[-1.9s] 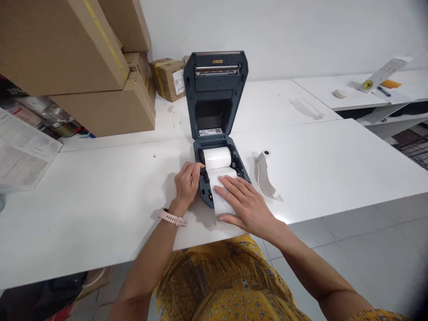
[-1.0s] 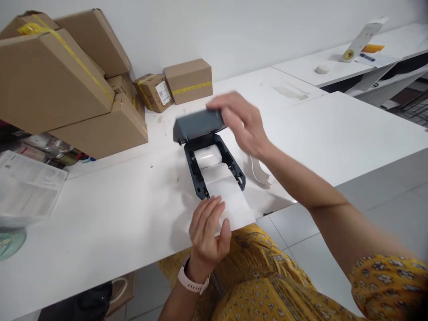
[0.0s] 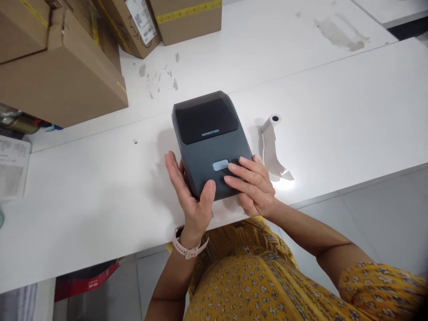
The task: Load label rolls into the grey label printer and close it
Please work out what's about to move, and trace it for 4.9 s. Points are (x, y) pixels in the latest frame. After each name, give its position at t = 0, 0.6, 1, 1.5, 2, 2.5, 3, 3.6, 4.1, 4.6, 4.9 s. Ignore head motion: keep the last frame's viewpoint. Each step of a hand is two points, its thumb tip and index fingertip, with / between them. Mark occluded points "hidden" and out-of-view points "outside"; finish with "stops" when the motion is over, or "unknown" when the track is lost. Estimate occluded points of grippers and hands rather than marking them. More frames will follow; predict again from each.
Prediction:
grey label printer's hinged lid: (212, 144) (213, 148) (213, 148) (213, 148) (214, 149) (179, 45) (172, 15) stops
large wide white label roll: (207, 141) (207, 141) (207, 141) (207, 141) (207, 141) (207, 141) (207, 141) (208, 143) (257, 93) (237, 108) (237, 108)
left hand: (211, 180)/(168, 152) (231, 212)/(232, 212) (227, 218)/(224, 229) (186, 196)/(172, 173) (204, 202)/(181, 176) (175, 141)/(168, 132) (190, 150)/(178, 135) (187, 155)/(184, 134) stops
right hand: (241, 194)/(227, 179) (247, 198)/(226, 182) (244, 197)/(225, 179) (217, 185)/(216, 176) (256, 189)/(248, 146) unknown

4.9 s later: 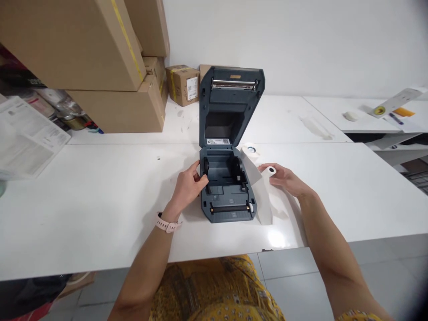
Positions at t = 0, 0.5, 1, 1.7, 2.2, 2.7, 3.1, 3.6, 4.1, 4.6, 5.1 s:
small narrow white label roll: (270, 174) (222, 171) (217, 177) (219, 179) (222, 180) (223, 180) stops
left hand: (206, 176)/(203, 160) (205, 176)/(202, 160) (206, 176)/(205, 160) (207, 175)/(202, 160) (208, 174)/(203, 161) (211, 174)/(204, 160) (215, 173)/(203, 156) stops
right hand: (267, 180)/(261, 170) (222, 175)/(217, 163) (220, 179)/(216, 173) (225, 215)/(218, 207) (222, 218)/(214, 210) (223, 220)/(215, 211) (224, 221)/(214, 211) (221, 223)/(216, 213) (219, 225)/(217, 213) (222, 229)/(218, 213) (265, 194)/(256, 156)

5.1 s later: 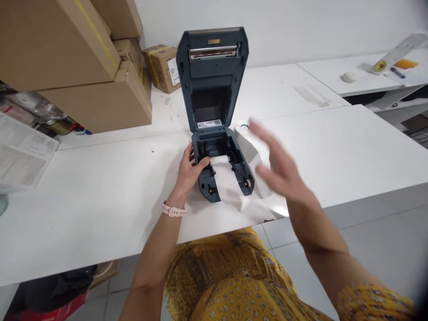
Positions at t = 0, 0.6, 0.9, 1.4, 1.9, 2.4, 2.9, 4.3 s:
grey label printer's hinged lid: (213, 78) (222, 114) (220, 159) (220, 156) (212, 79) stops
left hand: (209, 156)/(195, 141) (240, 222)/(247, 216) (243, 229)/(245, 228) (220, 199)/(224, 176) (213, 209)/(217, 216) (236, 205)/(231, 226) (179, 147)/(188, 154) (202, 170)/(212, 165)
right hand: (256, 165)/(244, 128) (273, 93)/(236, 98) (244, 187)/(232, 171) (254, 180)/(230, 172) (259, 185)/(232, 176) (249, 184)/(230, 171) (221, 195)/(221, 179) (241, 85)/(229, 96)

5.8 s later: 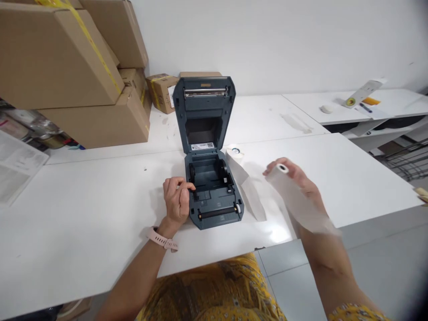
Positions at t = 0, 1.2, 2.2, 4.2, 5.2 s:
grey label printer's hinged lid: (204, 111) (204, 111) (204, 111) hidden (215, 181)
large wide white label roll: (235, 155) (235, 146) (206, 174) (214, 198) (214, 198)
small narrow white label roll: (278, 173) (250, 179) stops
left hand: (183, 189)/(195, 190) (182, 187)/(194, 191) (182, 188)/(195, 191) (152, 182)/(156, 173) (203, 228)/(202, 213)
right hand: (281, 178)/(274, 168) (226, 160)/(217, 142) (209, 212)/(200, 186) unknown

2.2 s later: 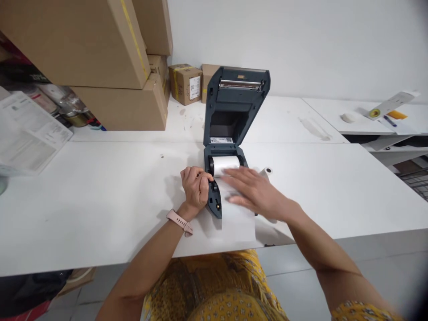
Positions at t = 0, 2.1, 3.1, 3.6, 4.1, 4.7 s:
grey label printer's hinged lid: (235, 103) hidden (237, 173) stops
large wide white label roll: (226, 166) (231, 190) stops
left hand: (203, 177)/(212, 182) (174, 167)/(177, 160) (221, 216)/(222, 202) (237, 225)/(231, 238) (199, 198)/(206, 214) (202, 176)/(203, 167)

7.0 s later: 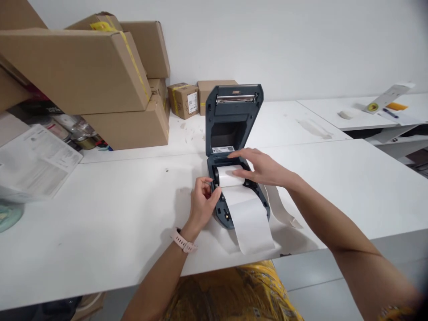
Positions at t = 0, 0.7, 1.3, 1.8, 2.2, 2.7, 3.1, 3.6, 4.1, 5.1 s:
grey label printer's hinged lid: (232, 117) (232, 117) (232, 117) (232, 117) (232, 117) (232, 117) (232, 117) (232, 117) (232, 117) (248, 145)
large wide white label roll: (231, 176) (253, 164) (259, 157) (256, 160) stops
small narrow white label roll: (270, 188) (270, 188) (270, 188) (270, 188) (290, 172) (231, 182) stops
left hand: (218, 186)/(212, 182) (215, 185)/(207, 167) (215, 184)/(208, 168) (215, 184)/(209, 169) (215, 184)/(210, 169) (214, 184)/(209, 169) (215, 184)/(210, 170) (218, 183)/(206, 171) (222, 181)/(205, 169) (190, 178)/(192, 169)
right hand: (234, 172)/(228, 159) (258, 175)/(235, 148) (256, 163)/(252, 146) (278, 177)/(269, 163) (283, 178)/(268, 165) (227, 185)/(221, 179) (238, 197)/(230, 196) (245, 215)/(232, 203) (244, 218)/(232, 205) (290, 116)/(252, 130)

